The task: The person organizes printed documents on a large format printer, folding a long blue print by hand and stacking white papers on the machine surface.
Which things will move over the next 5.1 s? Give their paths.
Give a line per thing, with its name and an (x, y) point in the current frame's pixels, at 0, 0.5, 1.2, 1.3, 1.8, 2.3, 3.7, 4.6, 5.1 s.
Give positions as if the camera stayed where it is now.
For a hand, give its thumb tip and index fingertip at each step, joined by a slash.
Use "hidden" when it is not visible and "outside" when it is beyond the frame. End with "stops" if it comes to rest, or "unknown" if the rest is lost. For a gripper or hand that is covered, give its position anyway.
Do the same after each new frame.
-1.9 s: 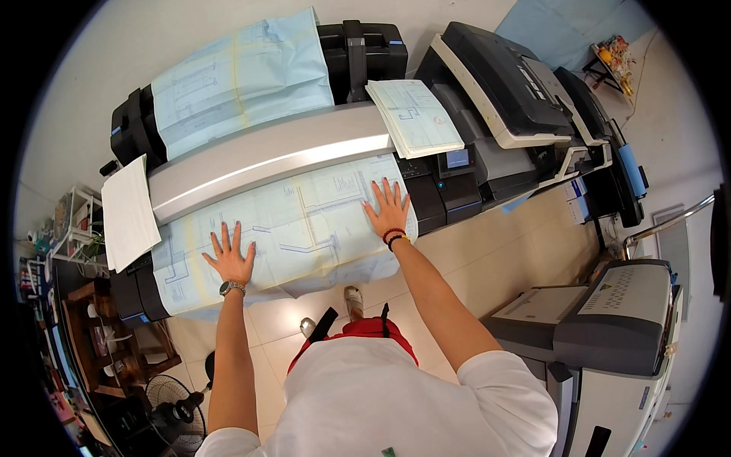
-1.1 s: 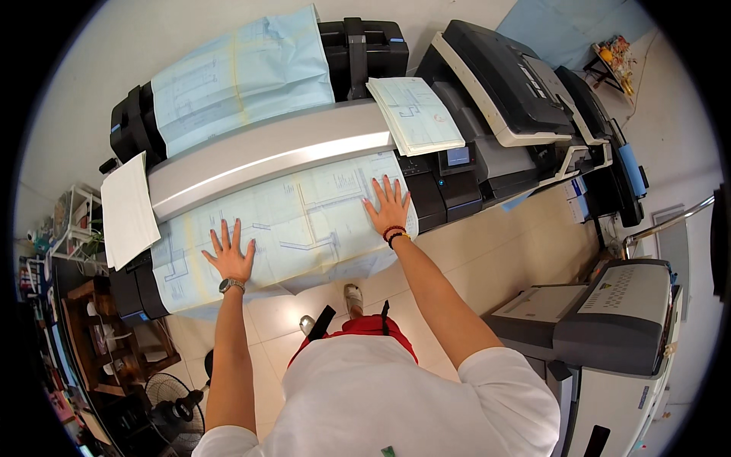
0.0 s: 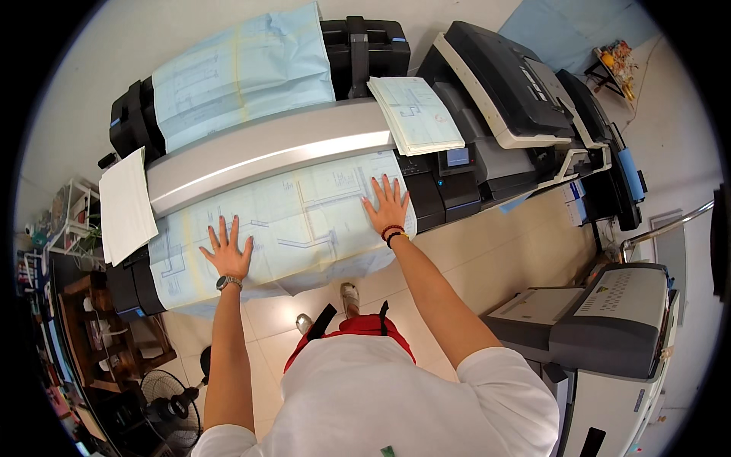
blue blueprint sheet: hidden hidden (290, 232) (290, 232) (289, 232) (289, 235) hidden (368, 226) (368, 226)

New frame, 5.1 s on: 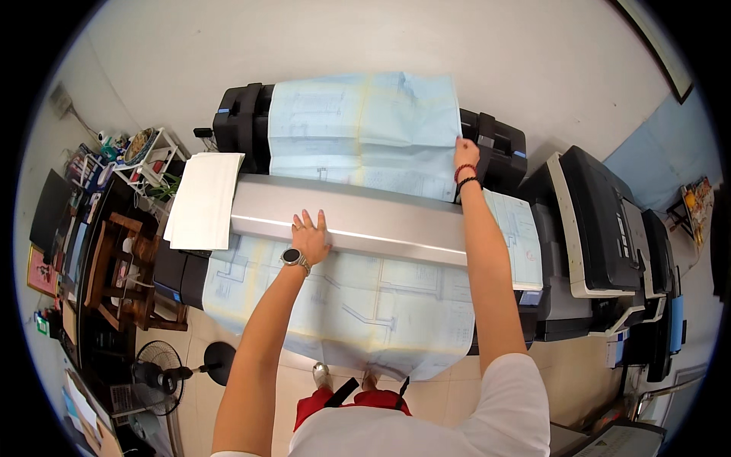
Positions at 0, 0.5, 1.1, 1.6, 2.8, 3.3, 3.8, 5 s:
blue blueprint sheet: (363, 131) (392, 117) (342, 260) (299, 266) (301, 277) (319, 272) (322, 276) (313, 291)
left hand: (328, 247)/(319, 211) (337, 250)/(320, 210) (243, 346)/(253, 319) (178, 364)/(186, 362) (197, 395)/(199, 390) (238, 419)/(243, 421) (223, 424)/(228, 418) (181, 427)/(169, 415)
right hand: (457, 137)/(459, 140) (498, 55)/(490, 64) (452, 333)/(444, 338) (365, 349)/(358, 339) (476, 234)/(471, 230) (490, 187)/(486, 187) (498, 176)/(492, 175) (512, 187)/(510, 179)

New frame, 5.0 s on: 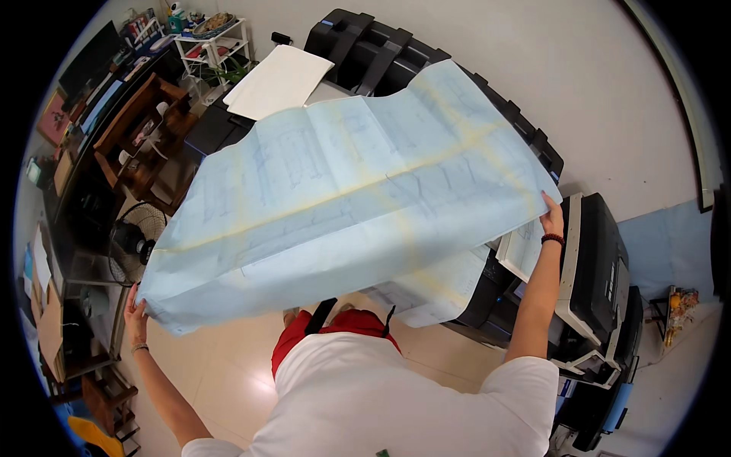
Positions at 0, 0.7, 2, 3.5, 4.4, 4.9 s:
blue blueprint sheet: (352, 200) (357, 219) (337, 213) (345, 235) (380, 215) (350, 193)
left hand: (144, 300)/(136, 284) (126, 302)/(120, 285) (141, 305)/(139, 296) (227, 309)/(242, 322) (303, 308)/(310, 310) (261, 334)/(271, 314)
right hand: (544, 193)/(543, 187) (528, 216)/(526, 212) (507, 142)/(516, 143) (488, 176)/(481, 181) (516, 145)/(508, 143) (548, 107)/(531, 93)

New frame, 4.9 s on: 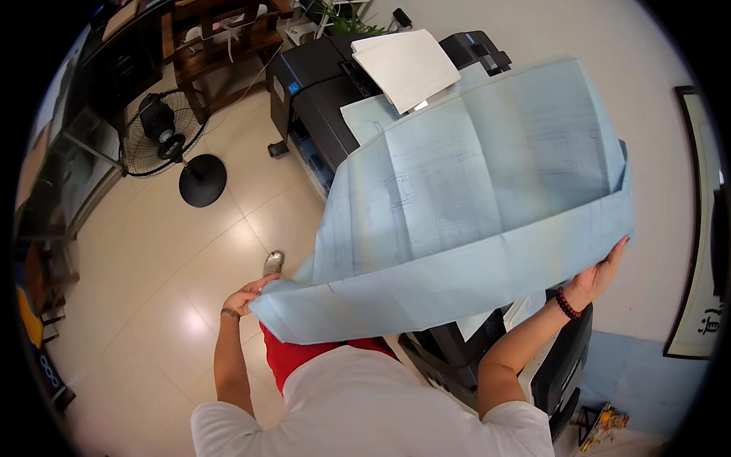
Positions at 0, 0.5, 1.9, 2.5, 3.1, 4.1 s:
blue blueprint sheet: (457, 217) (465, 228) (405, 243) (428, 257) (419, 250) (454, 296)
left hand: (262, 296)/(277, 277) (309, 272)/(328, 277) (227, 255)/(224, 241) (261, 295)/(265, 282) (232, 277)/(234, 276) (231, 291)/(242, 267)
right hand: (624, 242)/(617, 224) (621, 245)/(613, 230) (559, 256)/(554, 252) (578, 259)/(574, 255) (601, 213)/(595, 209) (587, 290)/(580, 282)

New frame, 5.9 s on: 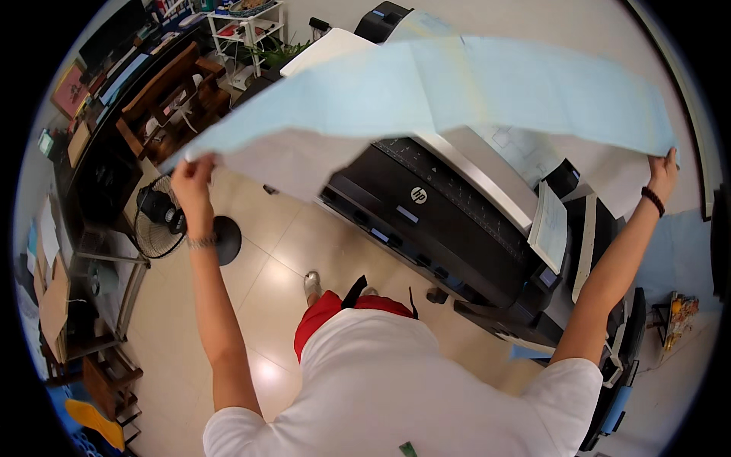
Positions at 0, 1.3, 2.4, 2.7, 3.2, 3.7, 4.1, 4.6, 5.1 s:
blue blueprint sheet: (428, 91) (417, 183) (414, 195) (414, 196) (411, 201) (408, 200) (406, 194) (419, 201) (461, 209)
left hand: (204, 166)/(205, 162) (268, 207)/(256, 203) (262, 194)/(271, 194) (268, 217)/(260, 184) (264, 228)/(272, 214) (249, 205)/(256, 205) (257, 194)/(269, 194) (281, 214)/(288, 212) (373, 216)/(367, 210)
right hand: (670, 151)/(666, 144) (546, 242)/(544, 239) (545, 247)/(538, 243) (541, 249)/(535, 250) (533, 252)/(540, 248) (536, 247)/(533, 246) (529, 240)/(526, 239) (511, 240)/(509, 238) (492, 245)/(490, 241)

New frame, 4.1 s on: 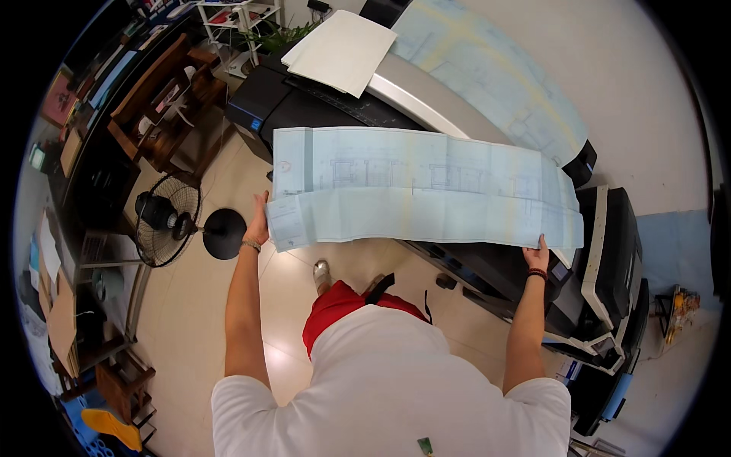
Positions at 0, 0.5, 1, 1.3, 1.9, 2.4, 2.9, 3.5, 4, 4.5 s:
blue blueprint sheet: (423, 189) (436, 196) (478, 203) (479, 210) (475, 212) (483, 216) (492, 218) (480, 214) (493, 228) (508, 220)
left hand: (264, 193)/(276, 191) (292, 214)/(298, 210) (390, 214)/(382, 206) (392, 219)/(384, 214) (374, 213)/(375, 213) (387, 227)/(387, 223) (394, 221)/(411, 225) (398, 233)/(408, 230) (414, 226)/(427, 230) (434, 219)/(449, 236)
right hand: (543, 234)/(539, 232) (526, 234)/(523, 231) (507, 239)/(505, 234) (501, 244)/(502, 240) (481, 254)/(479, 254) (429, 250)/(440, 240) (423, 250)/(436, 231) (435, 256)/(461, 236) (489, 270)/(487, 259) (479, 250)/(489, 243)

